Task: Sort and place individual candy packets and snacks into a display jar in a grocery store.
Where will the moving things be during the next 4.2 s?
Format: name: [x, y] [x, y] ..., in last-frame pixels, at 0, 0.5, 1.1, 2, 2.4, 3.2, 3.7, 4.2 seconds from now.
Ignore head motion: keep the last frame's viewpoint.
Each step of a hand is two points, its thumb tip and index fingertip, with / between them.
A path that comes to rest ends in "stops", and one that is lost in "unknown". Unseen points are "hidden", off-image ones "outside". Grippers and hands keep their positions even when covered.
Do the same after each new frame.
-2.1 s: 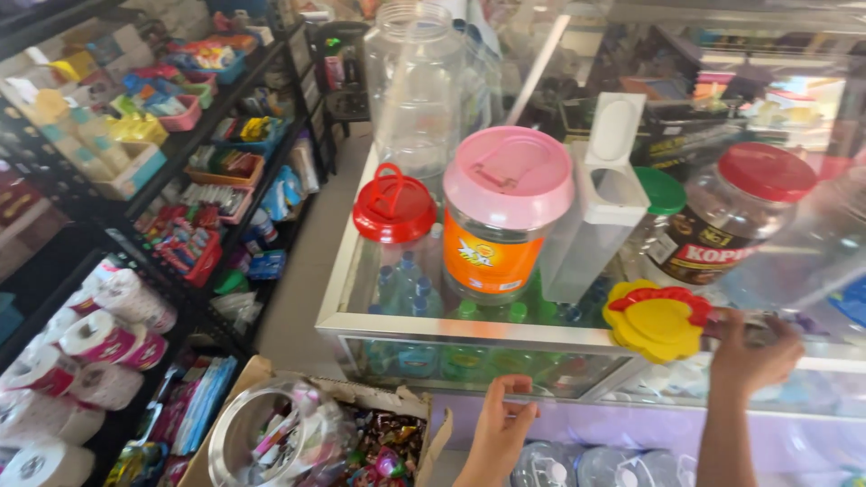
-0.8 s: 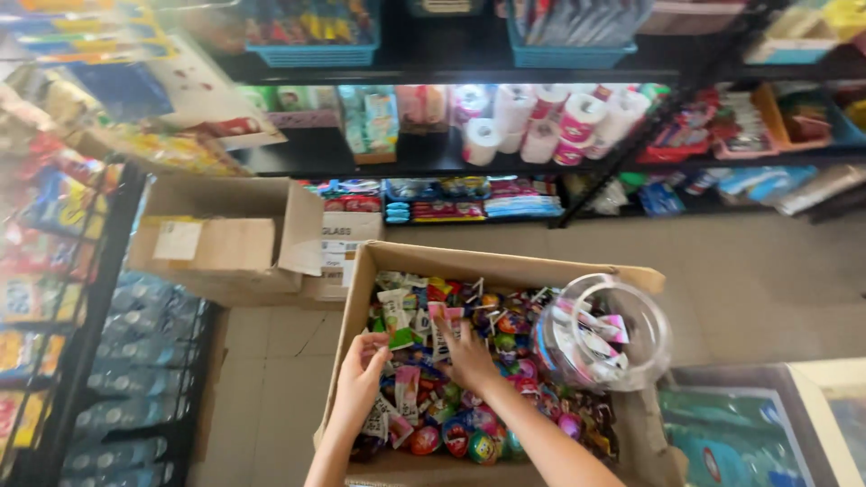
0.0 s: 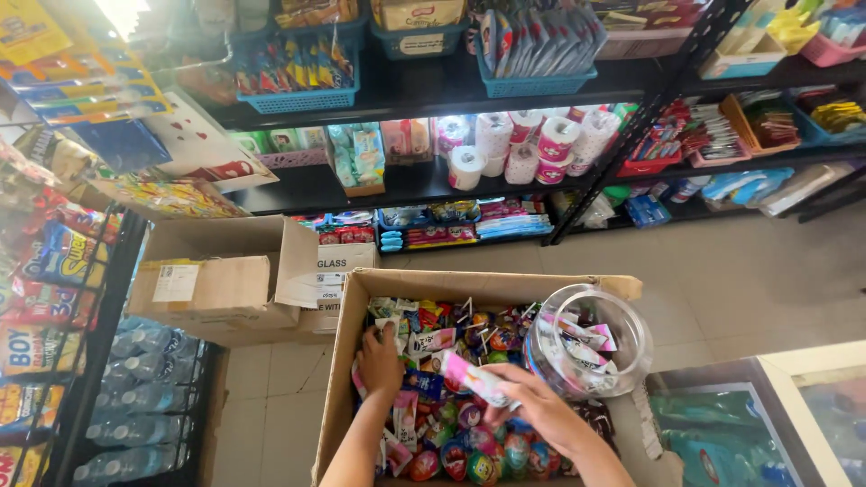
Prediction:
pink and white candy packet: [474, 379] [615, 339] hidden hidden hidden hidden hidden hidden
green and white candy packet: [391, 331] [404, 337] [632, 335] hidden hidden hidden hidden hidden
blue candy packet: [425, 386] [425, 386] [425, 386] [436, 401] [441, 407] [601, 338] hidden hidden
white cone-print candy packet: hidden hidden hidden hidden [405, 378] [456, 345] [570, 336] hidden
left hand: [396, 356]/[389, 322] [409, 351]/[390, 327] [617, 342]/[609, 296] [392, 387]/[387, 366] [406, 382]/[408, 362] [438, 353]/[430, 346] [591, 340]/[582, 320] [463, 334]/[463, 323]
right hand: [498, 387]/[476, 376] [633, 347]/[635, 320] [654, 373]/[649, 355] [418, 410]/[410, 371] [450, 419]/[444, 404] [619, 368]/[636, 342] [636, 391]/[632, 379] [524, 388]/[520, 376]

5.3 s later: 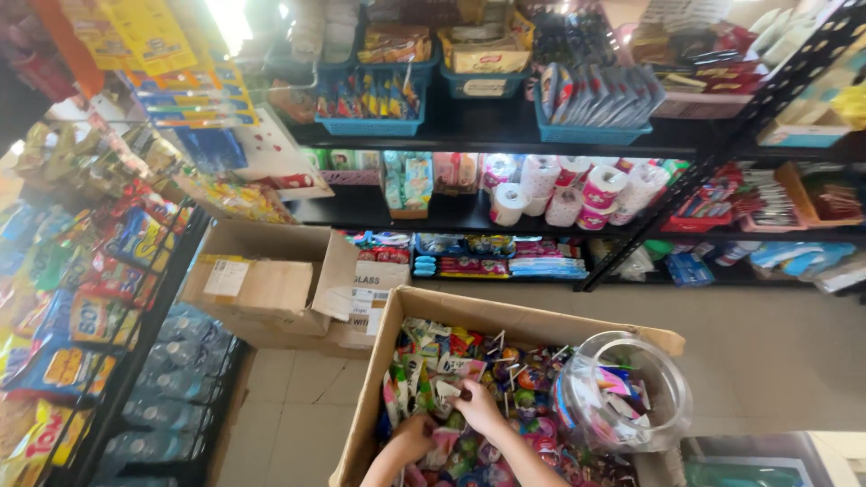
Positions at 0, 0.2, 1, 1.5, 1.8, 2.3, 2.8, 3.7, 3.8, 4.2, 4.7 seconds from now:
brown and white candy packet: [448, 394] [470, 401] [626, 408] [626, 408] [626, 408] [626, 408] [626, 408] [626, 408] [626, 408] hidden hidden
pink and white candy packet: [441, 444] [440, 438] [589, 355] [611, 381] [611, 381] [611, 381] [611, 381] hidden hidden hidden hidden
green and white candy packet: hidden hidden hidden hidden [443, 404] [430, 390] [432, 396] [623, 441] hidden hidden hidden
pink and white candy packet: hidden hidden hidden hidden hidden hidden [404, 393] [582, 381] [615, 386] [652, 406] [626, 375]
left hand: [436, 442]/[434, 426] [436, 443]/[436, 429] [606, 376]/[600, 354] [519, 364]/[526, 353] [429, 374]/[434, 364] [425, 420]/[411, 395] [408, 393]/[412, 382] [561, 391]/[568, 366] [601, 401]/[605, 371] [621, 398]/[633, 387] [516, 390]/[526, 385]
right hand: [447, 397]/[452, 389] [480, 406]/[487, 402] [700, 458]/[703, 441] [669, 440]/[666, 424] [540, 413]/[537, 401] [431, 399]/[430, 391] [446, 395]/[436, 393] [671, 436]/[659, 422] [671, 440]/[657, 425] [687, 449]/[673, 434] [591, 393]/[604, 392]

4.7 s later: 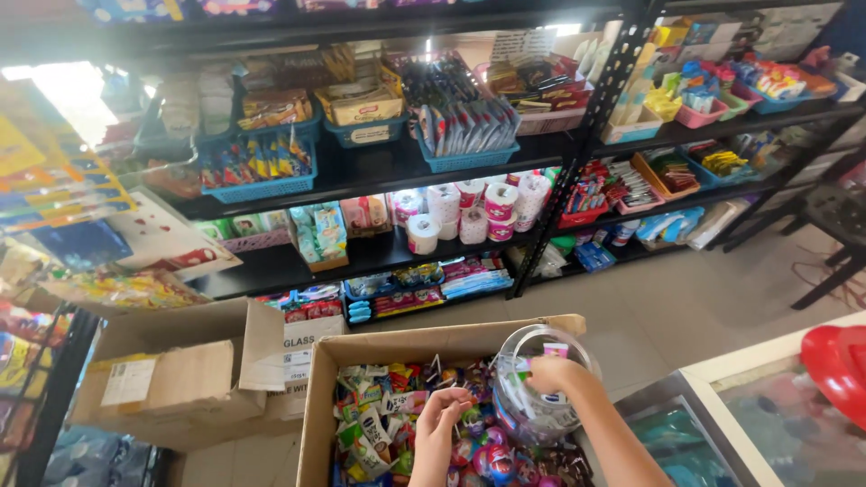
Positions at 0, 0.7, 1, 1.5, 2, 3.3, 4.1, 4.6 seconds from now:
pink and white candy packet: [403, 402] [403, 402] [395, 407] [399, 416] [542, 373] hidden hidden hidden
green and white candy packet: [374, 432] [374, 432] [374, 432] [364, 430] [385, 422] [544, 376] [543, 386] [543, 386]
left hand: [455, 402]/[463, 394] [377, 436]/[360, 407] [361, 447]/[359, 429] [368, 478]/[363, 468] [381, 444]/[367, 424] [480, 390]/[476, 367] [350, 481]/[342, 465] [377, 478]/[383, 466]
right hand: [529, 386]/[540, 381] [431, 406]/[426, 386] [394, 425]/[389, 396] [399, 432]/[397, 401] [523, 376]/[559, 338] [558, 391]/[556, 376] outside [414, 480]/[416, 477]

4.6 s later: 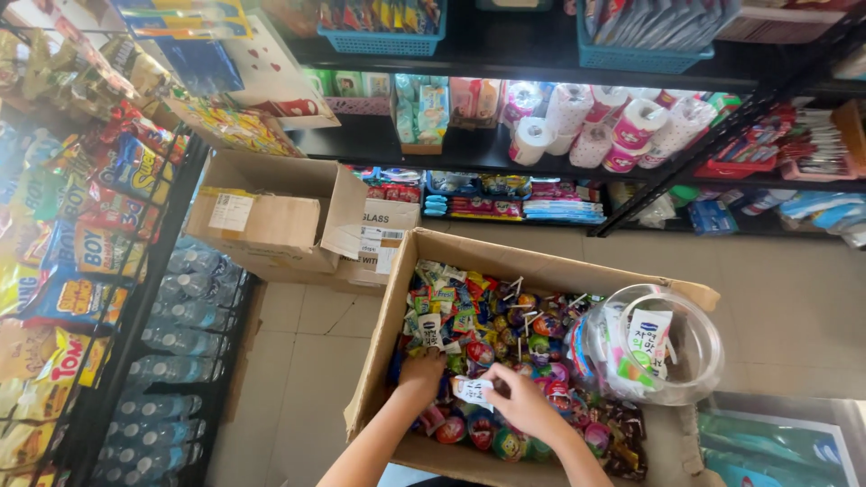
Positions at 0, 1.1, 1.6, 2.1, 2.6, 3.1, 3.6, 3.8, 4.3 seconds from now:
pink and white candy packet: [474, 392] [663, 331] [659, 340] [647, 332] [647, 332] [647, 332] [647, 332] [647, 332] hidden
pink and white candy packet: hidden hidden hidden hidden hidden hidden [527, 364] [611, 338] [665, 340]
brown and white candy packet: [430, 331] [430, 331] [430, 331] [430, 331] [430, 331] [426, 329] [468, 327] [491, 326] [578, 323]
left hand: [433, 371]/[440, 361] [644, 354]/[625, 321] [654, 365]/[647, 345] [611, 329]/[618, 312] [421, 365]/[423, 354] [422, 339]/[425, 316] [422, 347]/[424, 338] [408, 349]/[409, 348] [577, 338]/[573, 306]
right hand: [482, 395]/[483, 392] [679, 345]/[675, 333] [705, 375]/[709, 355] [643, 372]/[641, 352] [439, 421]/[428, 398] [433, 419]/[425, 425] [534, 377]/[524, 342] [615, 363]/[617, 333] [701, 348]/[696, 326]

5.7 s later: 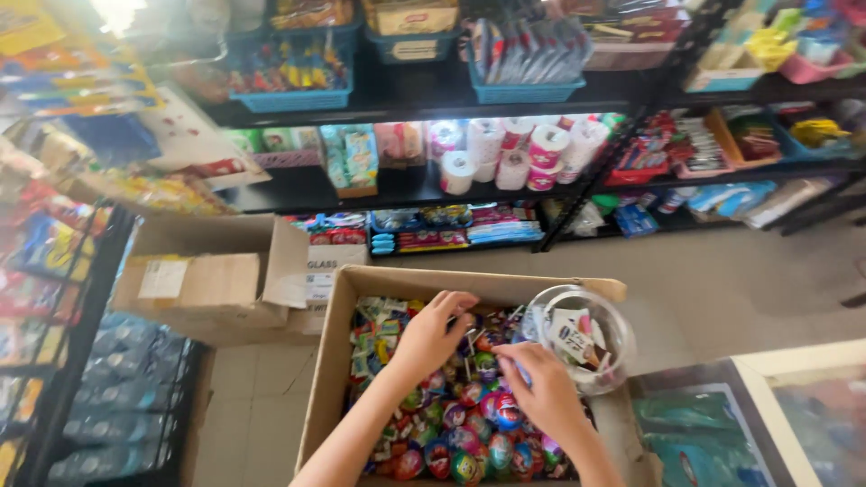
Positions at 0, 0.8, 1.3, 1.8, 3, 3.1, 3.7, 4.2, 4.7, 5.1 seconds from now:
blue candy packet: hidden hidden [352, 373] [432, 307] [558, 324] [560, 320] hidden hidden hidden hidden
blue candy packet: hidden hidden [367, 420] [530, 361] hidden hidden hidden hidden hidden hidden
left hand: [469, 319]/[471, 301] [358, 443]/[357, 438] [333, 393]/[331, 377] [414, 330]/[411, 322] [530, 360]/[535, 334] [520, 354]/[522, 330] [375, 368]/[374, 355] [369, 383]/[370, 372] [363, 390]/[363, 379] [416, 463]/[408, 457]
right hand: [506, 362]/[503, 350] [387, 438]/[361, 413] [377, 429]/[368, 410] [535, 378]/[534, 362] [552, 336]/[552, 315] [553, 341]/[550, 319] [514, 329]/[513, 312] [425, 396]/[409, 363] [444, 378]/[429, 375] [447, 380]/[433, 372]

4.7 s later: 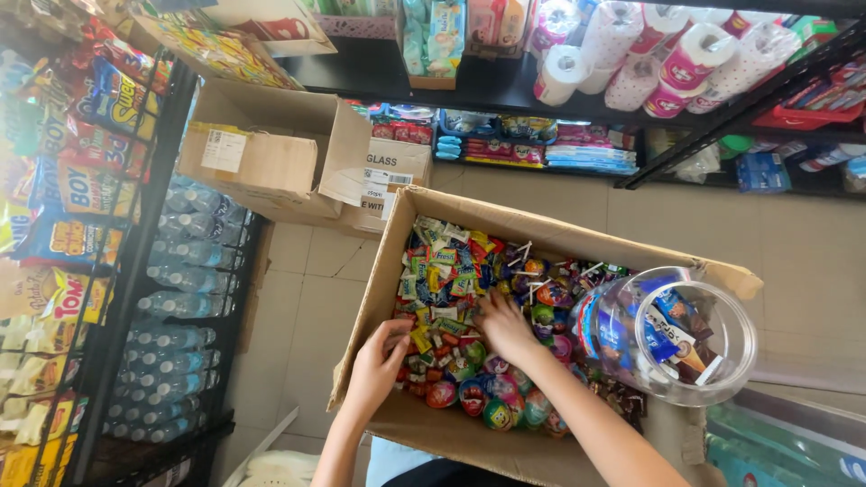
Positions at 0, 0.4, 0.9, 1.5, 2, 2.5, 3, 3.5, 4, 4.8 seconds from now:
clear plastic candy jar: [666, 335] [666, 335] [666, 335] [662, 328] [592, 326] [415, 358] [432, 412] [562, 467] stops
red jar lid with handle: outside outside outside outside outside outside outside outside outside [788, 447]
left hand: [408, 339]/[409, 326] [449, 404]/[441, 394] [439, 360]/[434, 353] [416, 340]/[417, 328] [393, 342]/[400, 324] [353, 364]/[357, 336] [464, 365]/[473, 346] outside outside [734, 406]/[760, 357]
right hand: [494, 331]/[478, 324] [498, 335]/[483, 322] [551, 350]/[541, 321] [639, 382]/[658, 363] [576, 430]/[598, 398] [427, 435]/[419, 411] [478, 428]/[480, 407] outside outside outside

